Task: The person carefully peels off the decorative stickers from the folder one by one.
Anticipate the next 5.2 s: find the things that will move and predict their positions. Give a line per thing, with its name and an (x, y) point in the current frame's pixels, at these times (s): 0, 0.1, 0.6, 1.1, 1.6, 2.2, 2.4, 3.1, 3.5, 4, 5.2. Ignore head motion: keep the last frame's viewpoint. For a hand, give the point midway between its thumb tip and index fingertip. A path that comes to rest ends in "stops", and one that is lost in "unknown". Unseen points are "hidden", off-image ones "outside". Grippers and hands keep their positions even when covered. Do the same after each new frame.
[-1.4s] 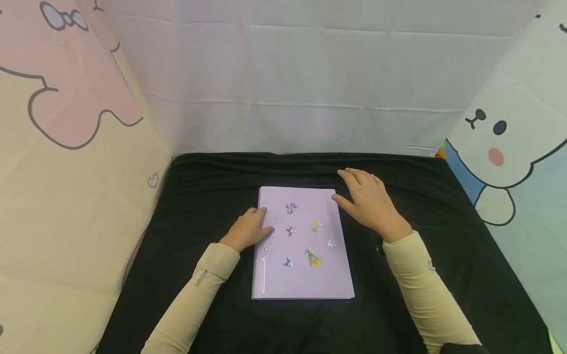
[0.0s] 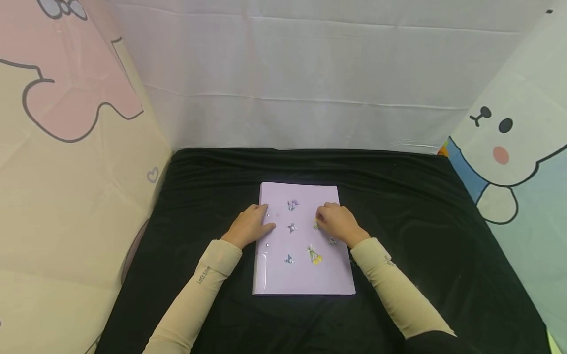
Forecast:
small yellow sticker: (316, 225) (316, 226) (315, 226) (317, 225) (357, 211) (373, 211) stops
right hand: (318, 219) (317, 219) (318, 220) (321, 217) (363, 207) (381, 207) (381, 205) (358, 200) (325, 195) (297, 198) (296, 199)

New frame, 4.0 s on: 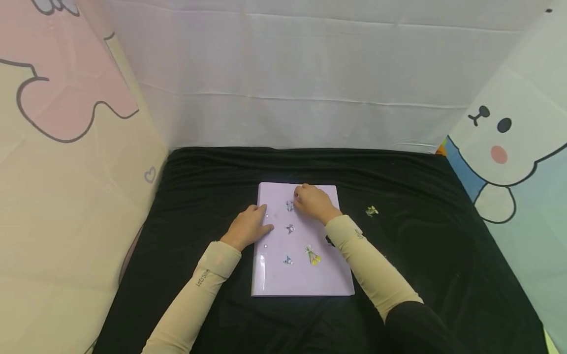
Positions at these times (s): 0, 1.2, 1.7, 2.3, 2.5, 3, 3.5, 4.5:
blue-purple bow sticker: (291, 206) (289, 207) (304, 202) (356, 202) stops
right hand: (295, 198) (294, 199) (311, 194) (365, 194) (374, 195) (376, 196) (356, 197) (298, 219)

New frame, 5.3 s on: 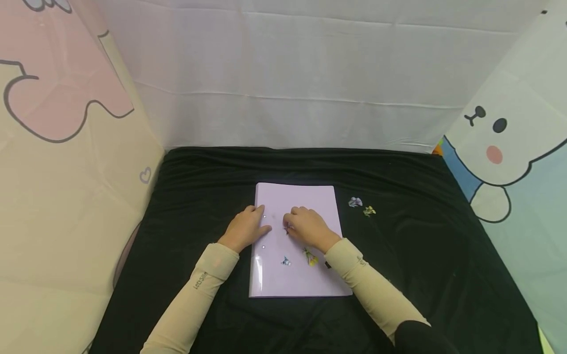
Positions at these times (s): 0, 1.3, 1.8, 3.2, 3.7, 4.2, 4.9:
purple butterfly sticker: (287, 230) (288, 228) (335, 219) hidden (361, 222) stops
right hand: (285, 227) (289, 223) (338, 217) (355, 222) (325, 230) (307, 243) (305, 252)

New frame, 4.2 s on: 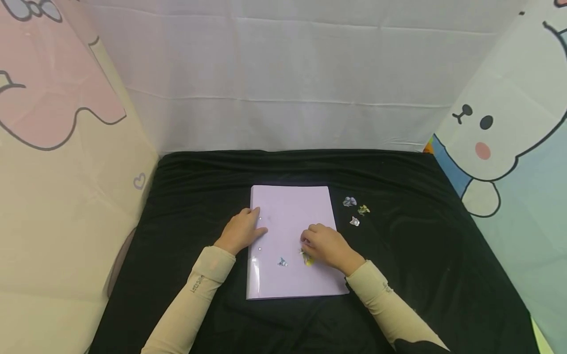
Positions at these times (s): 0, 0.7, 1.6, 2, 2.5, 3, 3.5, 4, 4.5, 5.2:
long yellow bow sticker: (307, 259) (307, 262) (322, 250) (329, 245) (371, 239) stops
right hand: (303, 243) (301, 253) (306, 247) (332, 234) (380, 231) (384, 231) (360, 229) (333, 229) (325, 239) (324, 238)

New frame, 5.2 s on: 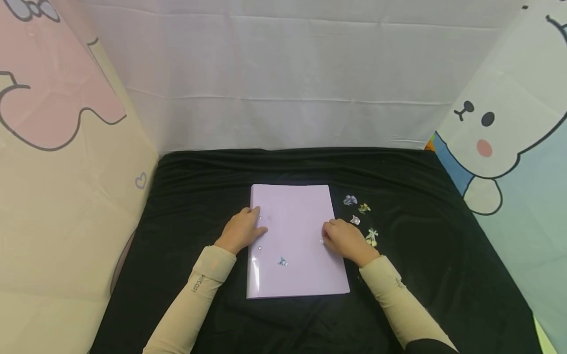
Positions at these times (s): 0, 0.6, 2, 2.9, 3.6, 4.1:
pale pink butterfly sticker: (323, 242) (328, 238) (386, 224) stops
right hand: (325, 237) (333, 234) (388, 221) (310, 238) (281, 257) (280, 260)

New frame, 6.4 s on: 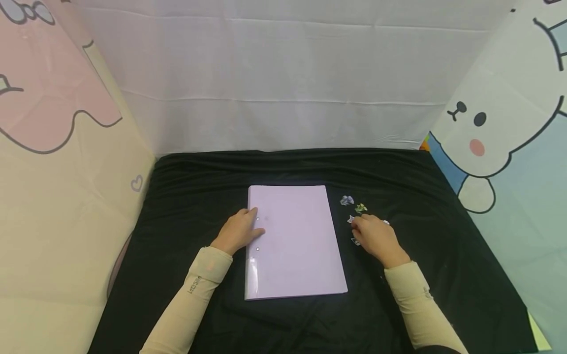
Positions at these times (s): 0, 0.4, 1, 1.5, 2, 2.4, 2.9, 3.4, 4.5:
lilac folder: (292, 240) (293, 240) (293, 240) (293, 240) (293, 238) (294, 235) (298, 229) (300, 229) (304, 223)
right hand: (354, 230) (334, 223) (322, 227) (320, 231) (320, 231) (322, 230) (330, 222) (301, 222) (273, 238)

